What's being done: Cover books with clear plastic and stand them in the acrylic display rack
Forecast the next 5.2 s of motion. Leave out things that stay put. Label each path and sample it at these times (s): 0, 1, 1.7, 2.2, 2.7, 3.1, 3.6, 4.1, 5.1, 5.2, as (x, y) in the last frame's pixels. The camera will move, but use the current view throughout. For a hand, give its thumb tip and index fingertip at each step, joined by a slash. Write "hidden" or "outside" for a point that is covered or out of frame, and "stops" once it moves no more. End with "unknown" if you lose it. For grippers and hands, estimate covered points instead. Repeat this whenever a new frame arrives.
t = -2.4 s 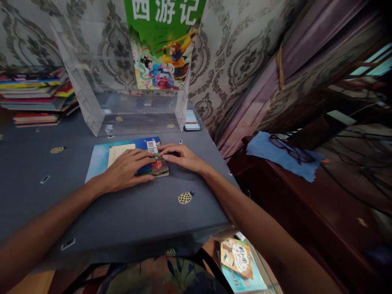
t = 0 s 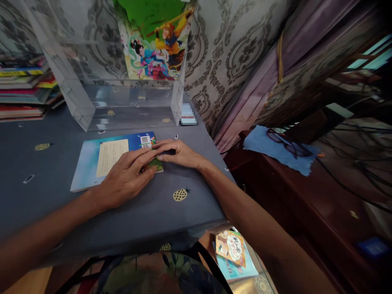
left hand: (149, 173)/(161, 169) (152, 172)/(155, 166) (152, 170)/(154, 167) (154, 170)/(155, 166) (149, 164)/(151, 164) (152, 169)/(157, 168) (155, 170)/(157, 164) (152, 169)/(156, 167) (155, 171)/(152, 167) (154, 171)/(152, 167)

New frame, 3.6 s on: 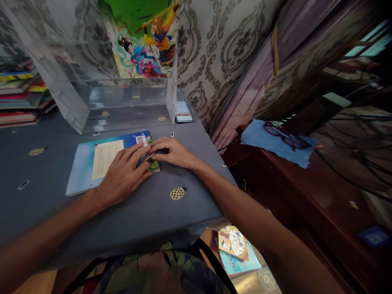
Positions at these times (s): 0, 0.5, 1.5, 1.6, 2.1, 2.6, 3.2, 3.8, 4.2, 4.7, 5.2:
left hand: (150, 170)/(153, 164) (148, 169)/(152, 166) (151, 171)/(148, 167) (150, 171)/(148, 167) (150, 171)/(148, 167) (143, 167)/(149, 163) (145, 174)/(157, 169) (143, 174)/(159, 169) (143, 174)/(159, 171) (142, 173)/(157, 169) (146, 174)/(155, 168)
right hand: (149, 157)/(147, 157) (150, 157)/(148, 155) (151, 158)/(146, 156) (151, 158)/(147, 156) (151, 158)/(146, 156) (155, 159)/(146, 156) (152, 159)/(146, 157) (153, 160)/(147, 159) (154, 160)/(146, 159) (154, 162)/(147, 159) (155, 169)/(147, 158)

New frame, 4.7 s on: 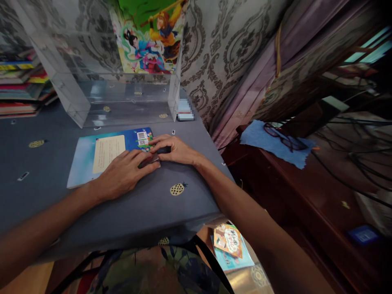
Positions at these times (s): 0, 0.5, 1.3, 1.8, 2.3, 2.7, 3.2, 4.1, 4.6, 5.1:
blue book in clear plastic cover: (115, 156) (115, 156) (112, 157) (111, 157) (111, 158) (112, 156) (115, 164) (124, 173) (127, 171) (123, 171)
left hand: (143, 168)/(158, 165) (147, 169)/(156, 163) (144, 171)/(157, 167) (144, 172)/(152, 169) (143, 173)/(152, 169) (134, 155)/(141, 150) (119, 144)/(118, 137) (154, 156)/(163, 149) (155, 155)/(161, 151) (134, 194)/(149, 187)
right hand: (155, 158)/(148, 154) (156, 164)/(148, 154) (152, 161)/(143, 152) (153, 163)/(147, 161) (158, 175)/(150, 170) (160, 176)/(152, 170) (162, 173)/(157, 164) (173, 151)/(160, 144) (166, 149)/(155, 137) (165, 153)/(154, 144)

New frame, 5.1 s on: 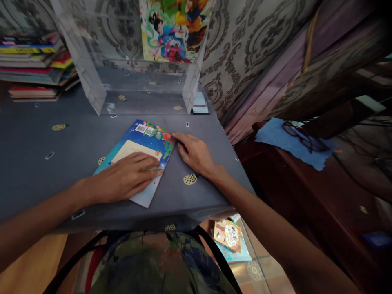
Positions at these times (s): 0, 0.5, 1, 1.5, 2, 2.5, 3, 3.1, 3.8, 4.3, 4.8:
blue book in clear plastic cover: (140, 158) (135, 159) (137, 160) (137, 164) (135, 164) (136, 164) (139, 153) (140, 151) (139, 148) (140, 148) (141, 144)
left hand: (152, 179)/(165, 174) (141, 217)/(157, 193) (148, 193)/(159, 181) (137, 133)/(139, 126) (137, 134)/(140, 127) (137, 134)/(139, 127) (131, 122)/(133, 119) (132, 119)/(134, 118) (145, 120)/(149, 118) (156, 121)/(161, 117) (161, 141)/(170, 137)
right hand: (179, 144)/(169, 135) (176, 146)/(165, 138) (163, 146)/(160, 132) (162, 148)/(163, 134) (161, 148)/(162, 132) (162, 147)/(162, 131) (159, 130)/(156, 119) (159, 127)/(157, 117) (159, 125)/(156, 115) (160, 125)/(156, 112) (160, 122)/(156, 113)

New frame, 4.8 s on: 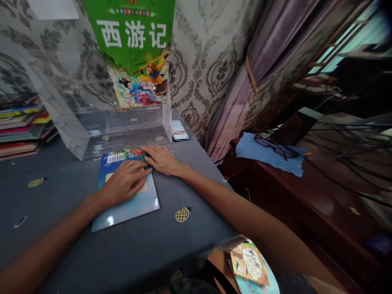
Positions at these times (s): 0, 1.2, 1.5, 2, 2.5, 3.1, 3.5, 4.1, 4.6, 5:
left hand: (145, 178)/(154, 172) (141, 216)/(156, 210) (144, 215)/(159, 212) (102, 162)/(110, 157) (102, 168)/(109, 163) (92, 210)/(103, 200) (78, 245)/(96, 231) (123, 229)/(135, 221) (155, 217)/(160, 214) (134, 195)/(140, 190)
right hand: (143, 157)/(139, 149) (143, 170)/(139, 156) (141, 168)/(137, 154) (138, 162)/(139, 150) stops

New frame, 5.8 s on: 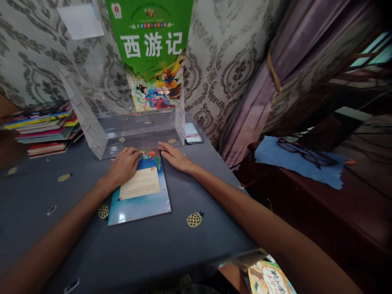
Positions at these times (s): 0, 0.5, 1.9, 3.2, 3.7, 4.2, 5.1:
blue book in clear plastic cover: (140, 184) (138, 183) (141, 186) (140, 187) (140, 187) (140, 187) (143, 197)
left hand: (138, 157)/(144, 155) (153, 156)/(160, 153) (149, 174)/(148, 159) (148, 174)/(148, 160) (147, 174)/(148, 160) (147, 174)/(148, 160) (150, 181)/(150, 168)
right hand: (162, 152)/(154, 142) (163, 151)/(154, 143) (155, 162)/(151, 154) (149, 164)/(147, 154) (150, 163)/(146, 155) (149, 164)/(146, 155) (151, 171)/(149, 161)

